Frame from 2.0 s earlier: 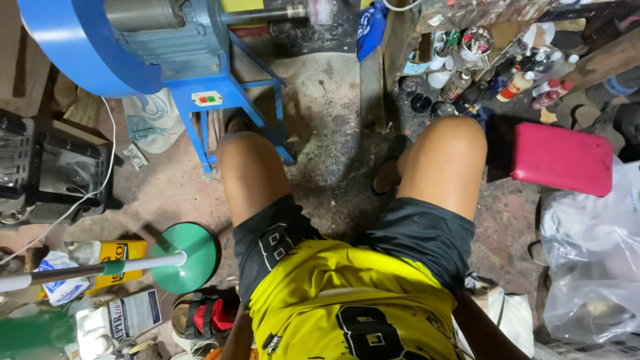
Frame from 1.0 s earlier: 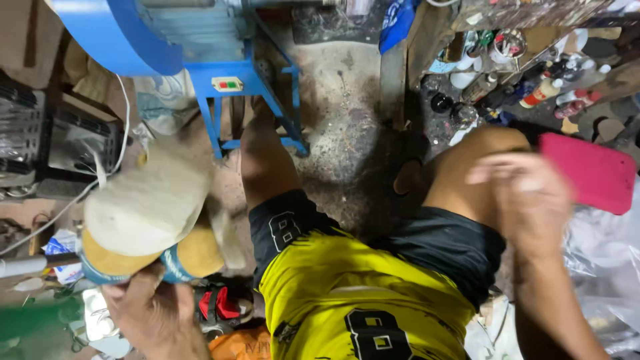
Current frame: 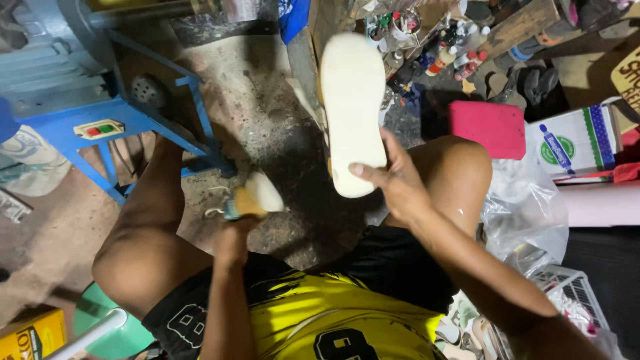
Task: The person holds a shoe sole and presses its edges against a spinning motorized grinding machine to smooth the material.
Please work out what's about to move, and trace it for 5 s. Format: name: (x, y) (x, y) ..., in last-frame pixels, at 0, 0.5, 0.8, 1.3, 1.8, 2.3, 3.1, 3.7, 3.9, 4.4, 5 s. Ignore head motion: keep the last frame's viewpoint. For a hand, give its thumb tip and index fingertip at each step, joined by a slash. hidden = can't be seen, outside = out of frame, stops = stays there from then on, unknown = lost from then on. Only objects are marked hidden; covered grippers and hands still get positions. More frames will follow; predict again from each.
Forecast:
tan sneaker with cream sole: (351, 115) (326, 120) (302, 142) (249, 154) (272, 156) (284, 172) (282, 159) (260, 167) (268, 161) (310, 161) (264, 141)
tan sneaker with cream sole: (253, 198) (301, 211) (302, 202) (302, 184) stops
left hand: (255, 219)/(254, 205) (288, 206)/(274, 191) (283, 170)/(280, 151) (227, 157)/(249, 143) (239, 159)/(276, 161) (239, 173)/(237, 154) (284, 177)/(249, 144) (301, 186)/(242, 150) (289, 187)/(239, 149) (289, 184)/(285, 162) (263, 164)/(254, 147)
right hand: (353, 168)/(362, 133) (337, 168)/(343, 130) (320, 179)/(323, 145) (297, 201)/(291, 147) (274, 180)/(288, 142) (294, 169)/(292, 151) (287, 179)/(288, 130) (287, 158)/(283, 128) (299, 147)/(292, 124) (337, 111)/(323, 113) (283, 175)/(282, 154)

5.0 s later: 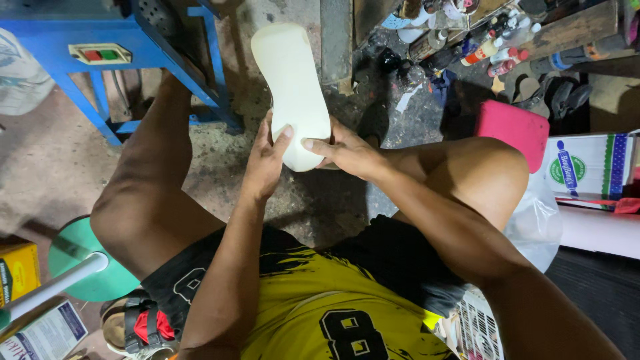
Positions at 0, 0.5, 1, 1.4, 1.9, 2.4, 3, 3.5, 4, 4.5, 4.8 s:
tan sneaker with cream sole: (293, 98) (297, 100) (297, 94) (297, 65) (293, 43) (287, 33) (287, 17) (295, 29) (289, 18) (293, 25) (295, 34)
left hand: (289, 125)/(279, 103) (154, 83)/(165, 80) (131, 52)/(152, 59) (238, 48)/(255, 51) (261, 7)/(277, 2) outside outside outside outside outside outside
right hand: (308, 142)/(308, 117) (306, 120)/(301, 117) (310, 115)/(303, 108) (313, 80)/(298, 89) (305, 36)/(303, 36) (306, 17)/(297, 19) outside (313, 21)/(319, 11) outside (312, 8)/outside (314, 25)/(315, 7)

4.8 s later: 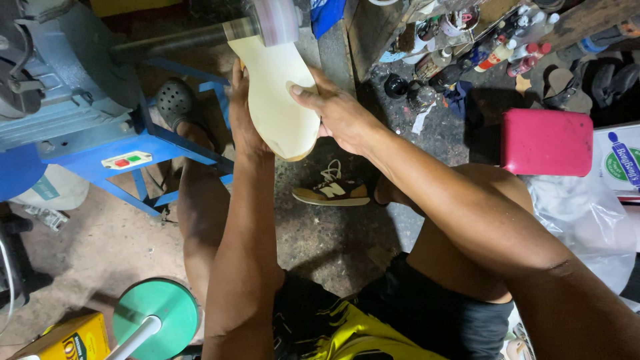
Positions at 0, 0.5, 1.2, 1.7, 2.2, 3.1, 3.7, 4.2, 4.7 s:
tan sneaker with cream sole: (280, 96) (288, 105) (280, 102) (287, 119) (277, 106) (298, 120) (287, 113) (294, 120) (289, 116)
left hand: (248, 73)/(249, 48) (255, 90)/(256, 64) (246, 87)/(245, 63) (242, 88)/(263, 74) (224, 60)/(255, 51) (248, 87)/(252, 74) (236, 74)/(240, 62) (245, 90)/(246, 68) (237, 92)/(245, 70)
right hand: (293, 89)/(295, 67) (296, 89)/(305, 69) (285, 87)/(290, 62) (292, 120)/(299, 80) (281, 76)/(290, 56) (297, 95)/(313, 66) (281, 69)/(286, 52) (289, 86)/(287, 65) (280, 81)/(286, 58)

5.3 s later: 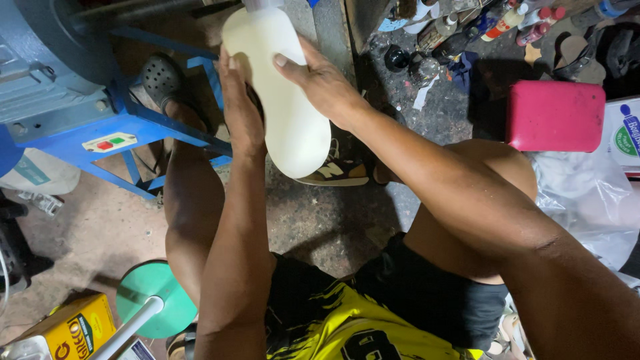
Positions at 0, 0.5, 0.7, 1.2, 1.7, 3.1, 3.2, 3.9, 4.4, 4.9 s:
tan sneaker with cream sole: (283, 92) (283, 84) (287, 89) (293, 90) (288, 91) (259, 68) (257, 68) (264, 74) (255, 63) (243, 49)
left hand: (229, 65)/(230, 36) (233, 48)/(233, 19) (237, 53)/(235, 25) (245, 71)/(240, 40) (237, 61)/(232, 32) (284, 95)/(211, 33) (283, 97)/(211, 33) (288, 121)/(219, 44) (265, 99)/(215, 34) (261, 60)/(212, 11)
right hand: (277, 60)/(284, 30) (281, 46)/(285, 18) (284, 52)/(284, 23) (293, 59)/(298, 33) (286, 51)/(283, 27) (250, 43)/(271, 8) (249, 44)/(272, 5) (260, 64)/(294, 16) (259, 59)/(286, 25) (247, 33)/(264, 16)

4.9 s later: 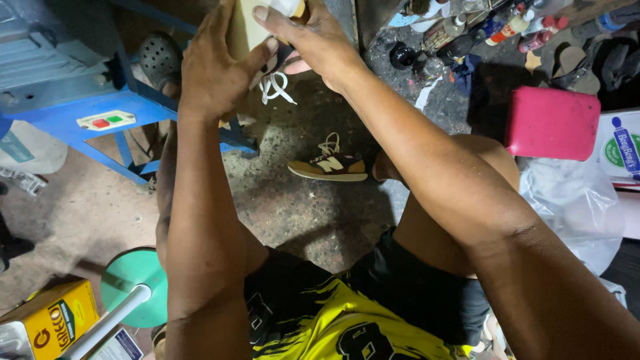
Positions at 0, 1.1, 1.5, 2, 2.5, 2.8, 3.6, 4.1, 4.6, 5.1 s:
tan sneaker with cream sole: (256, 35) (273, 53) (266, 36) (260, 36) (273, 41) (286, 51) (264, 43) (254, 30) (251, 24) (251, 30)
left hand: (274, 48)/outside (291, 79)/(242, 15) (287, 52)/(238, 0) (276, 48)/outside (294, 73)/(249, 3) (278, 98)/(261, 21) (219, 64)/(265, 75) (219, 32)/(250, 26) stops
right hand: (263, 19)/(279, 3) (275, 52)/(305, 9) (270, 24)/(288, 4) (264, 24)/(275, 10) (276, 46)/outside (293, 91)/(302, 17) (270, 66)/(288, 17) (264, 43)/(277, 1) (261, 33)/(271, 2) (262, 42)/(276, 3)

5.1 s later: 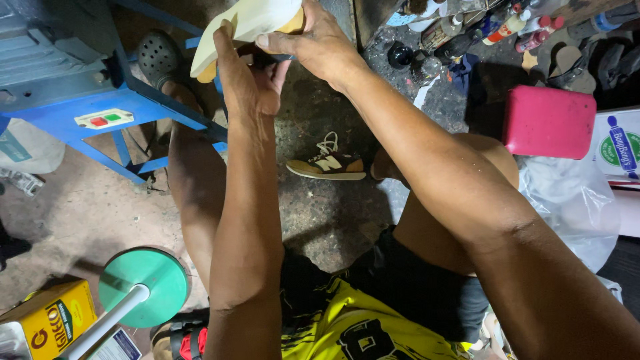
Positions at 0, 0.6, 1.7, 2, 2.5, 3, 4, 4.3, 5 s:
tan sneaker with cream sole: (250, 32) (253, 36) (255, 23) (259, 28) (256, 21) (261, 28) (269, 32) stops
left hand: (216, 30)/(250, 25) (217, 33)/(249, 24) (214, 16)/(243, 2) (215, 23)/(242, 3) (215, 7)/outside (209, 19)/(240, 0) outside outside (211, 10)/outside
right hand: (261, 44)/(275, 5) (273, 64)/(279, 14) (268, 37)/(281, 8) (268, 49)/(282, 8) (263, 28)/(267, 18) (266, 61)/(281, 4) (268, 23)/(266, 4) (269, 24)/(270, 6) (272, 42)/(276, 9)

